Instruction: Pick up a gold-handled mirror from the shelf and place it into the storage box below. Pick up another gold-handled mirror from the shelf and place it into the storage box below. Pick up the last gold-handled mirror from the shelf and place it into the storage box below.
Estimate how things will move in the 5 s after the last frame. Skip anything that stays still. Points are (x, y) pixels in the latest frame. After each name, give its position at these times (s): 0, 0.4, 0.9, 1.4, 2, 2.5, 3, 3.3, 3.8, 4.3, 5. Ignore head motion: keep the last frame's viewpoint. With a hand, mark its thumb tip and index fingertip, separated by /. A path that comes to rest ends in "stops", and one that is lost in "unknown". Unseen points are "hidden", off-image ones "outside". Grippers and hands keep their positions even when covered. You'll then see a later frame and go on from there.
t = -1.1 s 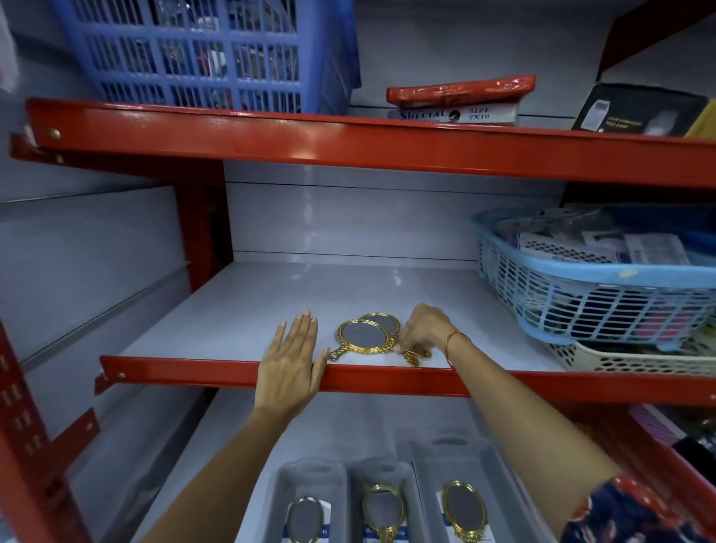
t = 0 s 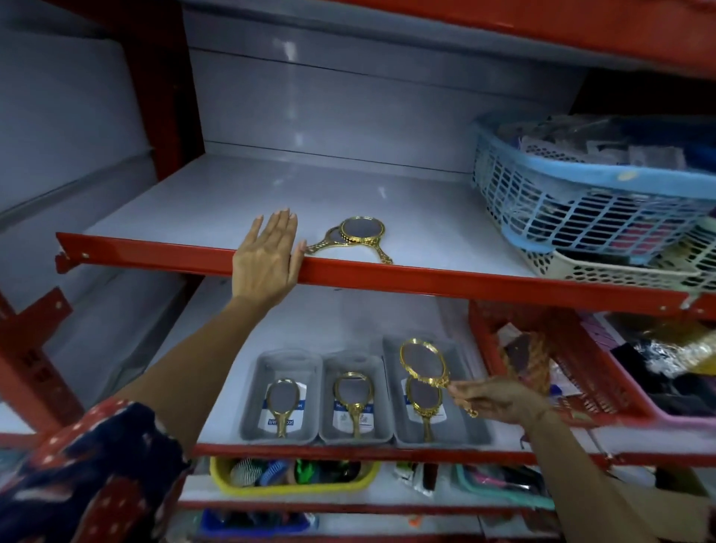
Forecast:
large round gold hand mirror: (434, 374) (417, 406) stops
round gold hand mirror: (367, 235) (367, 235) (367, 235) (368, 235) (377, 227) (367, 364) (350, 402) stops
small oval gold hand mirror: (331, 238) (331, 238) (331, 238) (331, 238) (331, 238) (331, 238) (331, 238) (331, 238) (331, 238) (332, 233) (348, 221)
left hand: (298, 238)/(285, 217) (298, 234)/(289, 211) (297, 234)/(287, 209) (296, 235)/(287, 211) (297, 234)/(285, 212) (296, 237)/(285, 214) (296, 236)/(287, 211) (297, 236)/(286, 213) (297, 240)/(284, 216) (290, 240)/(284, 221) (294, 268)/(289, 237)
right hand: (455, 398)/(449, 394) (437, 429)/(435, 425) (422, 354)/(419, 357) (368, 246)/(395, 242) (394, 250)/(389, 245) (383, 390)/(381, 383) (370, 411)/(365, 422) (371, 402)/(375, 412) (379, 239)/(370, 237) (346, 227)/(353, 229) (356, 249)/(358, 243)

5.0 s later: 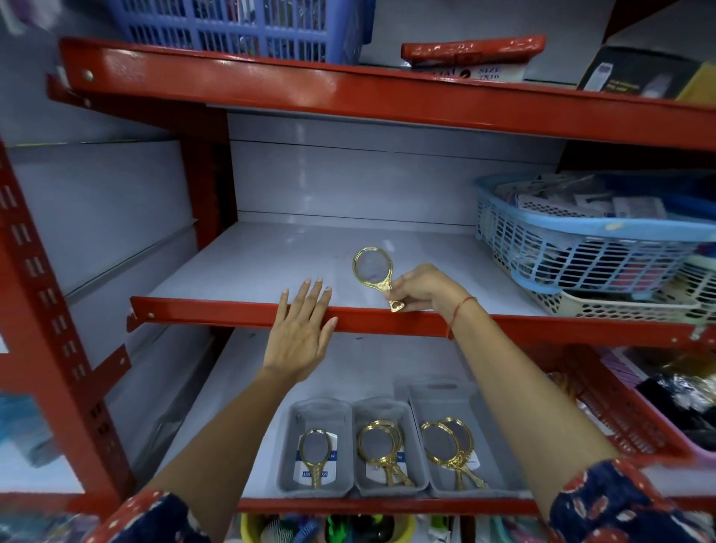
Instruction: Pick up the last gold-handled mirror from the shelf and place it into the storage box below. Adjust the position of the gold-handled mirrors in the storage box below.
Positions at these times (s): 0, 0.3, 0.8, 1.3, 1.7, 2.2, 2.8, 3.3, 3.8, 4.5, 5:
small oval gold hand mirror: (378, 275) (362, 334) (322, 445) (315, 456) stops
left hand: (332, 318)/(324, 291) (322, 377)/(311, 338) (291, 413)/(323, 422) (290, 424)/(305, 443) (288, 424)/(301, 452) (295, 422)/(309, 449) (366, 423)/(373, 445) (365, 423)/(379, 449) (377, 425)/(389, 446) (435, 427)/(442, 447) (444, 432)/(455, 451)
right hand: (385, 298)/(386, 294) (368, 364)/(371, 355) (333, 447)/(335, 438) (324, 460)/(324, 467) (321, 468)/(322, 464) (337, 460)/(332, 465) (379, 448)/(383, 453) (388, 448)/(387, 447) (416, 445)/(417, 445) (463, 461)/(467, 467) (470, 467)/(468, 473)

